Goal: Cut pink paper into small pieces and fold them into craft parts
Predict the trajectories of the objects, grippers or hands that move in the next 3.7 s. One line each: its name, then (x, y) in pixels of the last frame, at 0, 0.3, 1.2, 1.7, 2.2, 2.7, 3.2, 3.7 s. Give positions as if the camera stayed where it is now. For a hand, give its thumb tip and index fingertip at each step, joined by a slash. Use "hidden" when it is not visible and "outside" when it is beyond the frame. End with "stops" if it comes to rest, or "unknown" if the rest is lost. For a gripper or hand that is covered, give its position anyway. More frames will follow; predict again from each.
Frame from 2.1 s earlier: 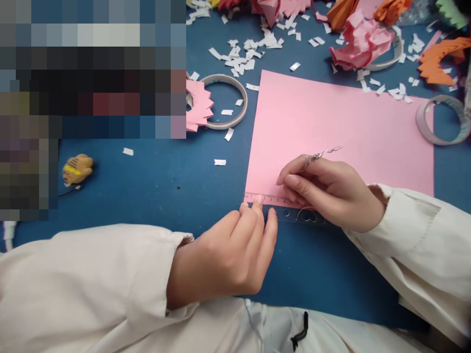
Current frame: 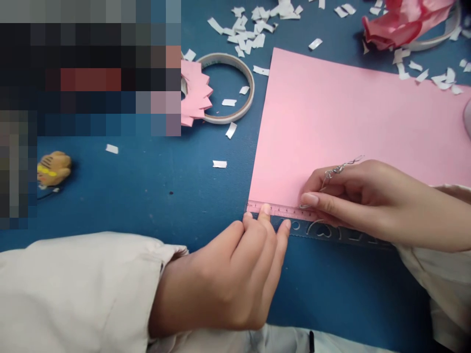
twisted metal wire: (333, 172) (337, 174) (347, 174) (346, 177) (344, 181) (343, 212) (340, 223) outside
left hand: (273, 266)/(288, 233) (272, 263)/(288, 230) (268, 277)/(299, 248) (266, 269)/(293, 250) (278, 253)/(303, 235) (275, 256)/(305, 236) (273, 255)/(303, 236) (276, 255)/(304, 240)
right hand: (302, 210)/(324, 219) (307, 213)/(327, 225) (321, 205)/(347, 219) (320, 204)/(345, 218) (321, 205)/(336, 218) (347, 214)/(335, 227) (348, 217)/(331, 228) (387, 232)/(399, 241)

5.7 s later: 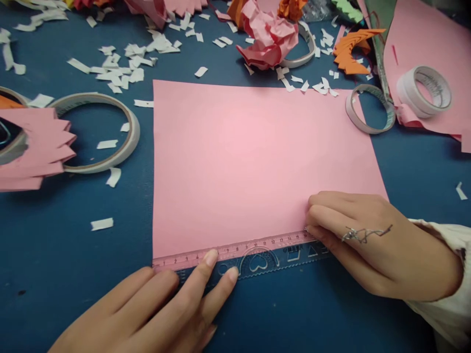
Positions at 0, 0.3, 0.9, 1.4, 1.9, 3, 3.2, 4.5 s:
twisted metal wire: (355, 235) (345, 251) (401, 195) (453, 215) (456, 221) (433, 241) (430, 241) (434, 218)
right hand: (324, 230)/(326, 243) (329, 235)/(320, 245) (349, 220)/(367, 236) (376, 216)/(379, 235) (372, 215)/(375, 233) (371, 224)/(376, 240) (372, 224)/(375, 240) (374, 224)/(372, 233)

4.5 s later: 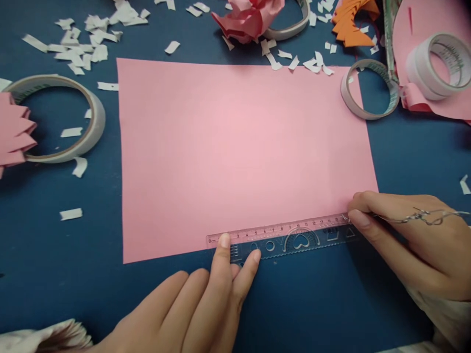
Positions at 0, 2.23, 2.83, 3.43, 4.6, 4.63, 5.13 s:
clear plastic ruler: (297, 236) (299, 237) (181, 282) (155, 273) (81, 312) (82, 312) (77, 312)
twisted metal wire: (419, 216) (443, 169) (446, 155) hidden (117, 154) stops
left hand: (221, 318)/(251, 268) (209, 318)/(251, 272) (190, 265)/(157, 209) (141, 256)/(135, 186) (112, 287)/(109, 199) (112, 287)/(110, 198) (108, 290)/(103, 198)
right hand: (356, 220)/(353, 228) (371, 195)/(377, 210) (364, 186)/(364, 187) (120, 246)/(153, 253) (88, 188)/(110, 201) (86, 188)/(109, 202) (84, 188)/(108, 205)

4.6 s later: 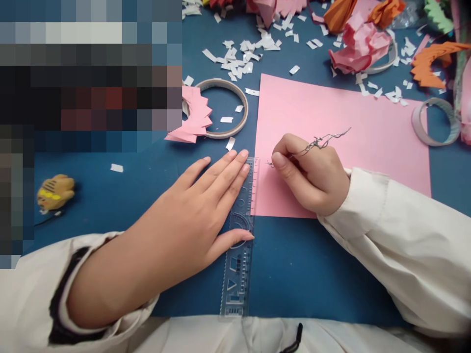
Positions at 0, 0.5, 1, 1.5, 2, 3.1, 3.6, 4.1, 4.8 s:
clear plastic ruler: (241, 235) (242, 234) (242, 232) (241, 232) hidden (240, 236) (240, 236) (239, 235) (272, 225)
twisted metal wire: (317, 143) (317, 143) (314, 146) (310, 148) (308, 149) (290, 144) (287, 145) (278, 145) (349, 116)
right hand: (276, 159)/(279, 170) (276, 159)/(279, 171) (276, 159)/(278, 171) (273, 160)/(276, 170) (274, 161)/(276, 172) (266, 153)/(269, 163) (264, 152)/(268, 163) (262, 153)/(263, 157) (314, 134)/(319, 146)

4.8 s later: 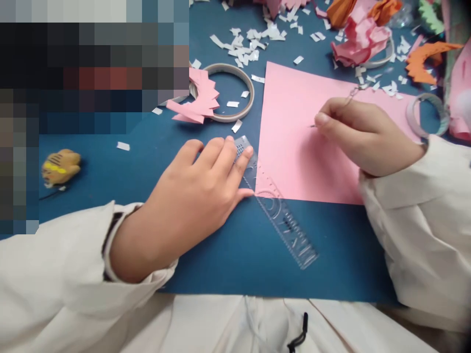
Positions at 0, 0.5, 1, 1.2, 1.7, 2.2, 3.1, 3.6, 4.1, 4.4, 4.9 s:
clear plastic ruler: (275, 204) (301, 177) (349, 174) (309, 168) (315, 170) (325, 177) (319, 182) (311, 167) stops
twisted metal wire: (352, 95) (402, 121) (440, 140) (453, 147) stops
flat pink paper sheet: (341, 135) (341, 135) (341, 135) (341, 135) (341, 135) (341, 135) (339, 151) (342, 149) stops
left hand: (247, 188)/(250, 150) (246, 180)/(249, 163) (299, 212)/(300, 200) unknown

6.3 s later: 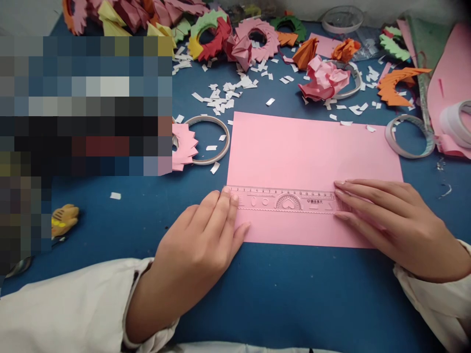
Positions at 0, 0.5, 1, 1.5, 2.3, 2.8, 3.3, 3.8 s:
right hand: (344, 216)/(332, 194) (345, 215)/(332, 194) (344, 216)/(333, 192) (345, 215)/(337, 196) (346, 215)/(338, 199) (352, 211)/(335, 194) (320, 177)/(297, 151) (246, 133)/(213, 103)

